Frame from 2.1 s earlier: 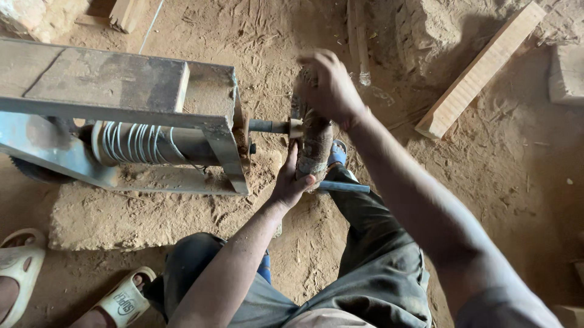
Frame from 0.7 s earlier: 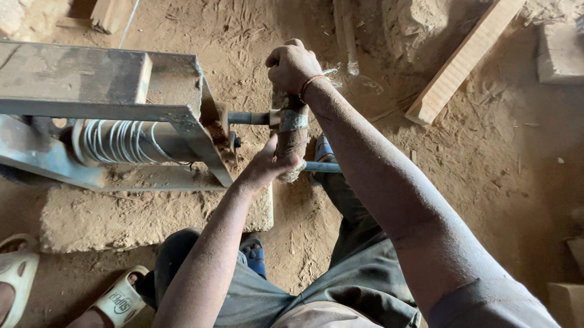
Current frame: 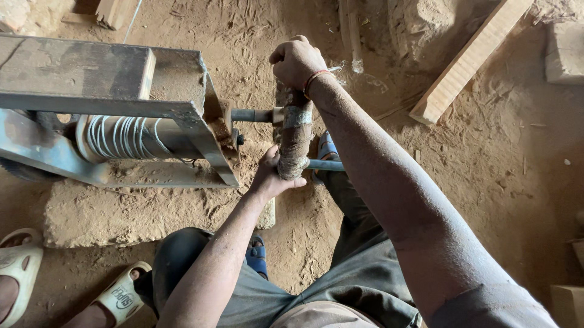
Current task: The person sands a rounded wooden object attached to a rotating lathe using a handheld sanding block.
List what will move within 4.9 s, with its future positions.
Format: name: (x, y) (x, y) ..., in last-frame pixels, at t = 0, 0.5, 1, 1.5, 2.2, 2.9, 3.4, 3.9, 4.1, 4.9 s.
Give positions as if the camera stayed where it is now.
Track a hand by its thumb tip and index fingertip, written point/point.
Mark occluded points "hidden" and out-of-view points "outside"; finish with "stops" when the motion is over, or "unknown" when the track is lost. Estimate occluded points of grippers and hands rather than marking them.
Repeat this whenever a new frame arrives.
left hand: (305, 189)/(301, 161) (313, 180)/(309, 152) (311, 176)/(307, 154) (313, 171)/(306, 159) (313, 173)/(306, 162) (317, 150)/(303, 144) (303, 169)/(274, 141) (300, 183)/(279, 146) (302, 185)/(286, 152) (307, 177)/(294, 159)
right hand: (280, 67)/(274, 62) (284, 65)/(273, 58) (281, 61)/(274, 57) (283, 43)/(289, 24) (317, 137)/(317, 133) (318, 101)/(324, 106) (320, 95)/(330, 104) (318, 95)/(327, 105) (320, 89)/(329, 98) (319, 67)/(328, 75)

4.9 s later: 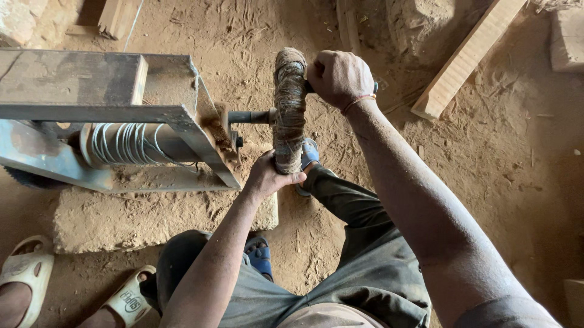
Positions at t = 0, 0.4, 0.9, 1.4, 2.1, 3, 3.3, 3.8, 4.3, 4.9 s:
left hand: (305, 179)/(292, 162) (303, 173)/(294, 163) (299, 186)/(297, 158) (300, 179)/(294, 155) (305, 167)/(296, 153) (302, 192)/(296, 163) (303, 182)/(294, 157) (306, 170)/(301, 152) (309, 161)/(304, 149) (306, 170)/(303, 150)
right hand: (313, 67)/(322, 74) (314, 58)/(324, 65) (314, 58)/(324, 65) (314, 57)/(324, 66) (315, 46)/(323, 53) (314, 42)/(320, 51) (313, 41)/(321, 50) (312, 37)/(320, 47) stops

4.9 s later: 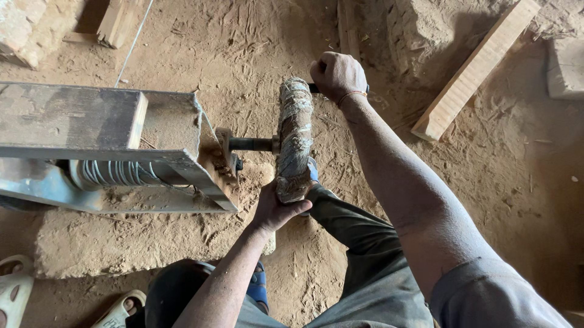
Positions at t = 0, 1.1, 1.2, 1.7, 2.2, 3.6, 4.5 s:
cloth-wrapped handwheel with crank handle: (295, 140) (294, 138) (294, 137) (297, 139) (298, 144) (304, 143) (308, 137)
left hand: (309, 206)/(305, 181) (311, 190)/(305, 178) (311, 187)/(306, 177) (304, 195)/(296, 171) (299, 222)/(280, 163) (296, 205)/(298, 178) (310, 191)/(309, 189)
right hand: (315, 65)/(322, 73) (313, 94)/(314, 90) (312, 96)/(313, 91) (312, 96)/(310, 91) (311, 97)/(313, 95) (321, 113)/(318, 105) (320, 121)/(320, 113)

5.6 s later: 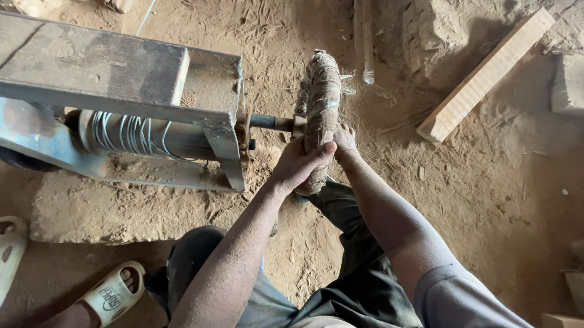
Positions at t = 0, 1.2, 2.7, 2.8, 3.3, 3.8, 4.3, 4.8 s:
cloth-wrapped handwheel with crank handle: (319, 122) (317, 119) (287, 110) (282, 122) (294, 126) stops
left hand: (329, 144)/(329, 149) (336, 163)/(299, 121) (304, 95)/(291, 53) (303, 100)/(292, 59) (320, 98)/(308, 54) (319, 93)/(307, 65) (317, 85)/(303, 61) (320, 85)/(305, 62)
right hand: (321, 139)/(325, 125) (308, 163)/(316, 141) (302, 176)/(302, 156) (301, 186)/(299, 167) (304, 189)/(312, 182) (309, 196)/(311, 188) stops

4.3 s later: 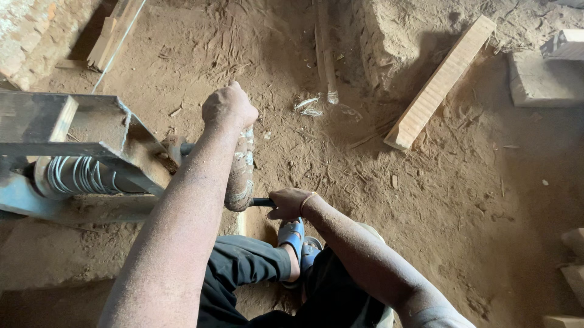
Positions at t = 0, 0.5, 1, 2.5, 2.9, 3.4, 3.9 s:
left hand: (245, 111)/(232, 92) (246, 110)/(233, 93) (246, 107)/(237, 100) (260, 139)/(246, 105) (253, 138)/(241, 94) (259, 113)/(247, 91) (260, 107)/(249, 91)
right hand: (270, 217)/(276, 205) (271, 215)/(276, 204) (272, 217)/(278, 202) (277, 212)/(285, 209) (278, 216)/(284, 207) (281, 209)/(278, 195) (282, 205)/(277, 190)

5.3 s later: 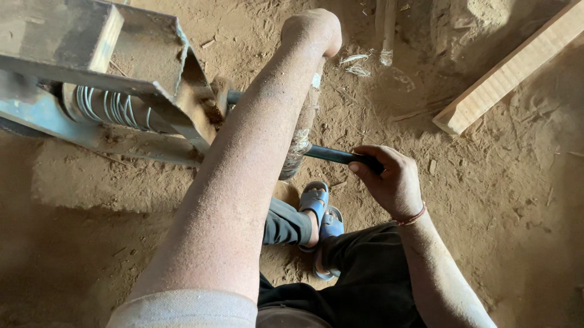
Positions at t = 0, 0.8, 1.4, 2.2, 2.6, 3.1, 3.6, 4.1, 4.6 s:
cloth-wrapped handwheel with crank handle: (303, 102) (301, 102) (295, 110) (300, 110) (301, 105) (297, 104) (294, 110) stops
left hand: (317, 46)/(310, 38) (320, 42)/(308, 29) (315, 101)/(304, 38) (320, 77)/(311, 25) (323, 65)/(312, 31) (320, 62)/(312, 38) (264, 146)/(255, 116) (286, 166)/(283, 152) (284, 177)/(280, 150)
right hand: (350, 166)/(356, 149) (364, 142)/(362, 141) (363, 141)/(359, 147) (413, 102)/(393, 106) (400, 84)/(387, 95) (343, 78)/(355, 96) (348, 55)/(359, 72) (342, 43)/(355, 60) (345, 33)/(358, 48)

